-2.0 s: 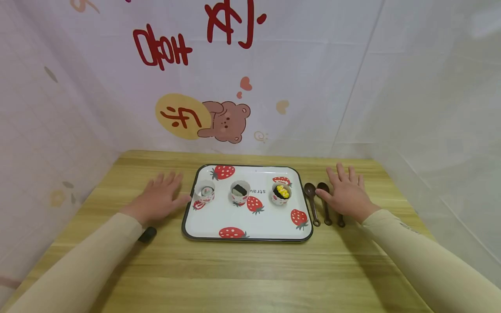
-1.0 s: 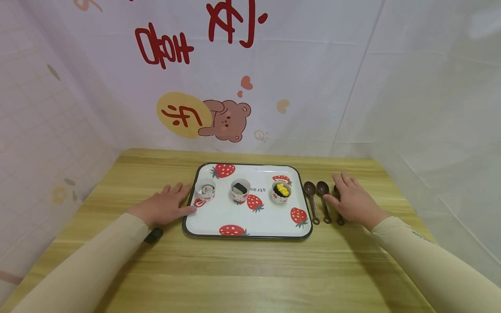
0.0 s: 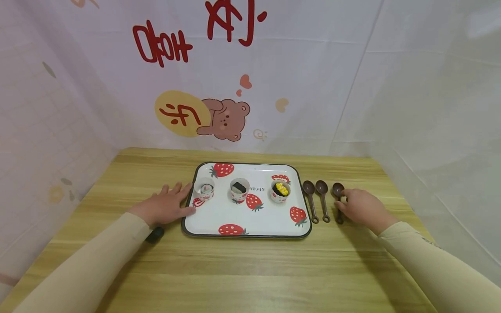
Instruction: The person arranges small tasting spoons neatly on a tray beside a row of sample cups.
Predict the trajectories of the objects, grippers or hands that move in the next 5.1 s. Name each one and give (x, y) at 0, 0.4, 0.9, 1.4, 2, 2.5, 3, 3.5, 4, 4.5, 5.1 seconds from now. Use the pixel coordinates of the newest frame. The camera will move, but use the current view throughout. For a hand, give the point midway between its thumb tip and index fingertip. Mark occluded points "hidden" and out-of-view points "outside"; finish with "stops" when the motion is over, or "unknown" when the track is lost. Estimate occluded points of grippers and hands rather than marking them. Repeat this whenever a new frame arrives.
small brown tasting spoon: (339, 203) (339, 203) (339, 203) (340, 204) (340, 203) (339, 203) (339, 195) (332, 188) (321, 186) (304, 186) (281, 189)
right hand: (341, 203) (343, 209) (343, 211) (342, 212) (343, 211) (342, 210) (342, 204) (333, 198) (323, 196) (306, 198) (283, 201)

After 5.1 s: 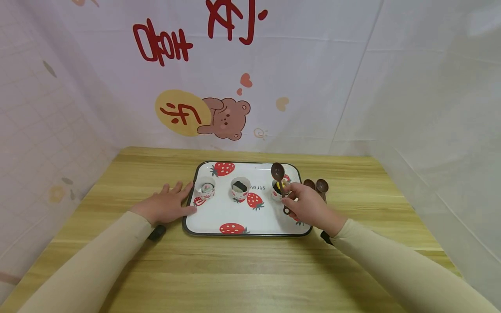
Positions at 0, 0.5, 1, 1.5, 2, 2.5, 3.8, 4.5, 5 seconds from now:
small brown tasting spoon: (282, 188) (264, 190) (248, 190) (237, 188) (228, 192) (225, 197) stops
right hand: (283, 200) (264, 202) (248, 204) (236, 202) (227, 206) (224, 211) (224, 215) (224, 213) (231, 208)

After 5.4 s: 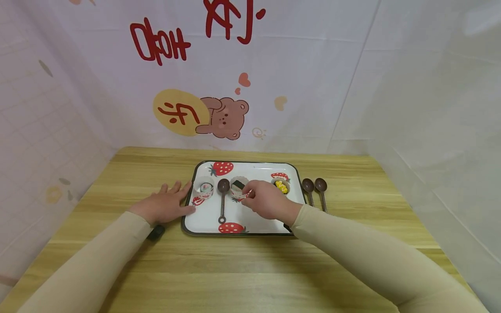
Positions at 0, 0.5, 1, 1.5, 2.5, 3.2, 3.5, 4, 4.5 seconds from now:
right hand: (243, 201) (274, 187) (304, 180) (322, 182) (328, 204) stops

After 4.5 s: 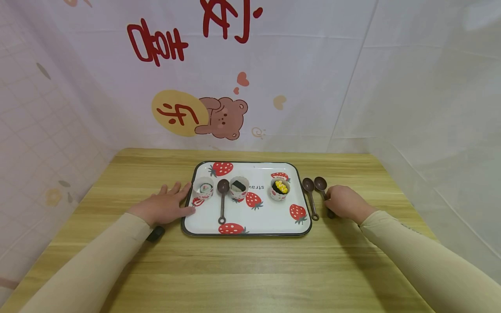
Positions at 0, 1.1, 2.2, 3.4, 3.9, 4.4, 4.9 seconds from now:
small brown tasting spoon: (325, 197) (325, 198) (326, 195) (314, 178) (303, 179) (296, 179) (287, 182)
right hand: (330, 207) (330, 206) (330, 203) (316, 186) (306, 190) (299, 193) (291, 198)

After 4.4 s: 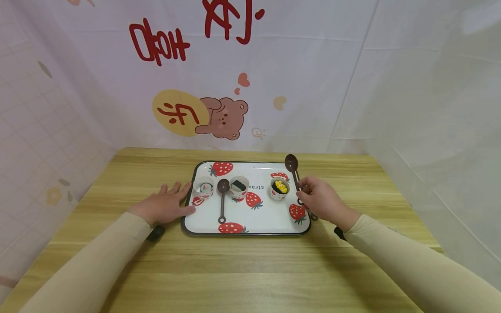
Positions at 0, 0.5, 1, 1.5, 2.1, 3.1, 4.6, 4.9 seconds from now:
small brown tasting spoon: (296, 179) (287, 182) (280, 186) (273, 190) (265, 194) (260, 200) stops
right hand: (299, 193) (291, 198) (284, 203) (276, 207) (269, 212) (264, 215) stops

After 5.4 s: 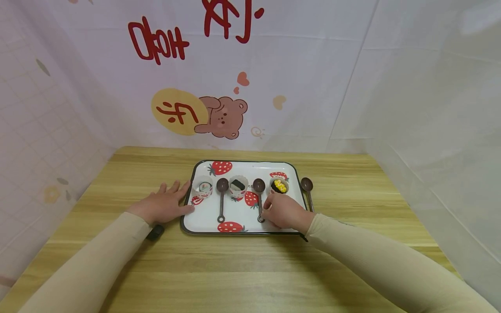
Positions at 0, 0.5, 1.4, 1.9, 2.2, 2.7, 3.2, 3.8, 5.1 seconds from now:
right hand: (264, 216) (272, 208) (301, 191) (309, 186) (313, 187) (318, 194) (318, 199) (318, 204) (313, 209)

